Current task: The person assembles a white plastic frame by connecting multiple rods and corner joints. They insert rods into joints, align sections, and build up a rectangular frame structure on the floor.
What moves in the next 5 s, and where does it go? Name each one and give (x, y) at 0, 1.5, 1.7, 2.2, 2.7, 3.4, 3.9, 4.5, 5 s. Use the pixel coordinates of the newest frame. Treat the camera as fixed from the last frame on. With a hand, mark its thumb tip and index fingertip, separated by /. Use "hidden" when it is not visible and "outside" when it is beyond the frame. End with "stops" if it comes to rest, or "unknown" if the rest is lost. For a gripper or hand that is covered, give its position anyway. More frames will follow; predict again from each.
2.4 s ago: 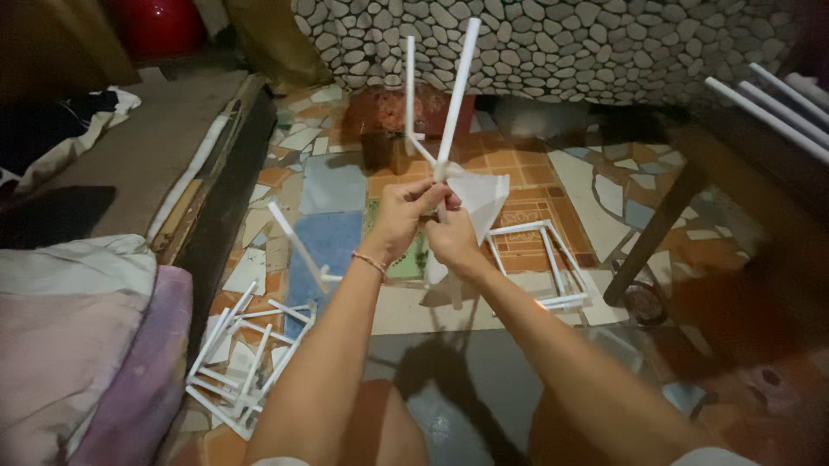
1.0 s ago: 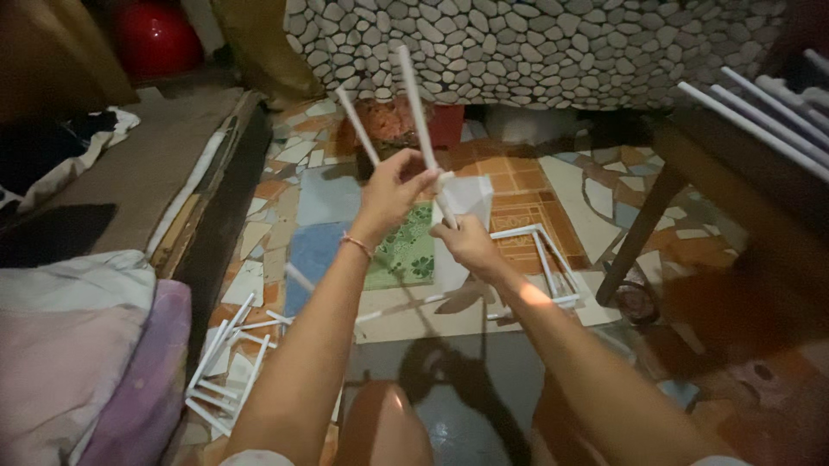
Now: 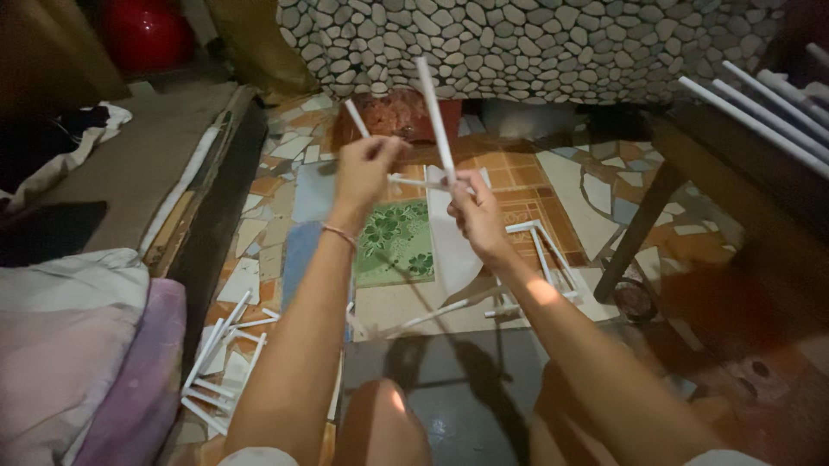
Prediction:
white plastic rod frame with fabric panel: (451, 205) (433, 214) (430, 214) (432, 212) (439, 211) (434, 213) (442, 229) (433, 238) (455, 219)
left hand: (396, 142)/(404, 148) (432, 173)/(436, 162) (431, 177)/(438, 167) (439, 167)/(440, 154) (440, 173)/(449, 178) (452, 155)/(447, 166) (449, 146)/(448, 186) (432, 170)/(438, 192) (456, 142)/(486, 172)
right hand: (456, 188)/(448, 184) (423, 214)/(430, 223) (427, 216)/(427, 221) (426, 207)/(432, 217) (432, 212)/(427, 209) (431, 220)/(432, 207) (455, 218)/(436, 216) (423, 242)/(435, 238) (447, 207)/(451, 225)

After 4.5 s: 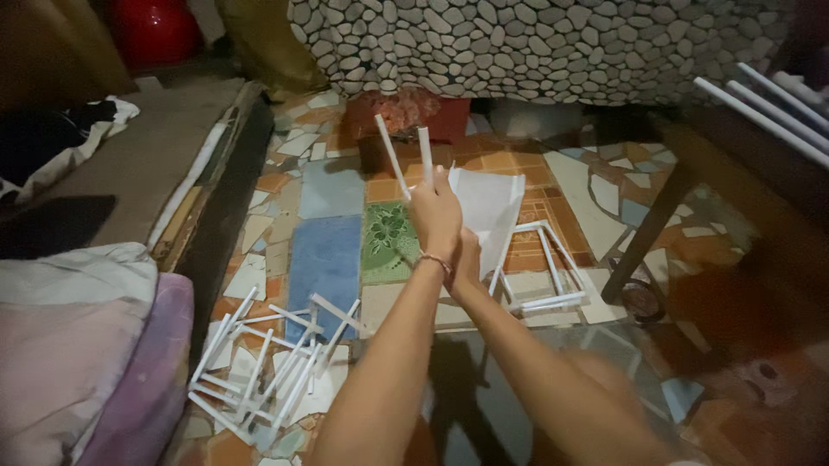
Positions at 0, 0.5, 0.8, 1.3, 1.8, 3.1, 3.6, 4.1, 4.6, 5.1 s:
white plastic rod frame with fabric panel: (440, 236) (462, 217) (472, 212) (473, 215) (456, 215) (454, 213) (448, 216) (448, 211) stops
left hand: (440, 168)/(445, 190) (465, 140)/(495, 170) (472, 118)/(464, 172) (510, 133)/(473, 170) (476, 135)/(472, 169) (464, 157)/(470, 167) (449, 167)/(450, 167) (452, 151)/(445, 154) (454, 148)/(447, 165) (450, 139)/(445, 154)
right hand: (429, 239)/(441, 236) (454, 205)/(458, 223) (460, 213)/(454, 226) (462, 194)/(468, 215) (452, 203)/(454, 220) (455, 164)/(457, 202) (448, 175)/(436, 193) (449, 171)/(438, 191) (447, 202)/(447, 186) (449, 195)/(456, 197)

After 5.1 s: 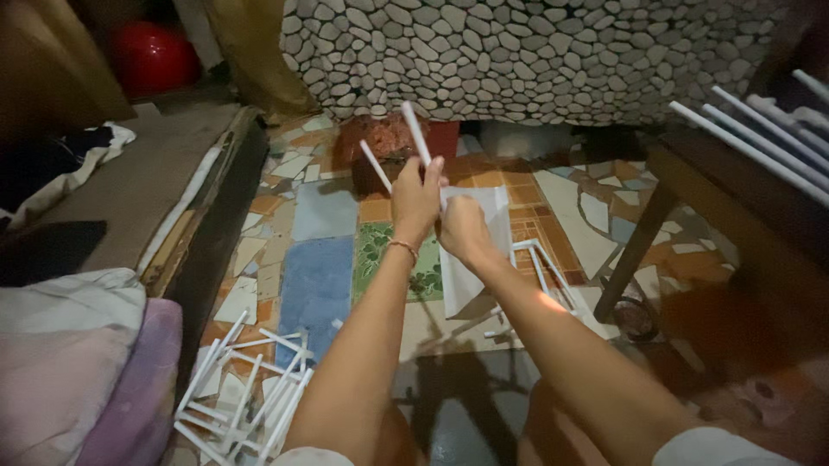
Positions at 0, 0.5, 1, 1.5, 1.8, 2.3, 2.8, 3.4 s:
white plastic rod frame with fabric panel: (440, 227) (440, 227) (418, 234) (410, 216) (417, 213) (420, 229) (423, 239) (434, 244)
left hand: (437, 160)/(433, 175) (431, 165)/(448, 171) (409, 171)/(421, 182) (382, 142)/(391, 149) (383, 164)/(380, 163) (432, 229)/(437, 224) (418, 220)/(424, 224) (442, 247)/(443, 247)
right hand: (439, 214)/(446, 215) (431, 198)/(433, 195) (406, 217)/(413, 213) (412, 199)/(413, 221) (423, 196)/(413, 211) (428, 212)/(416, 215) (490, 245)/(482, 263) (471, 259)/(471, 271)

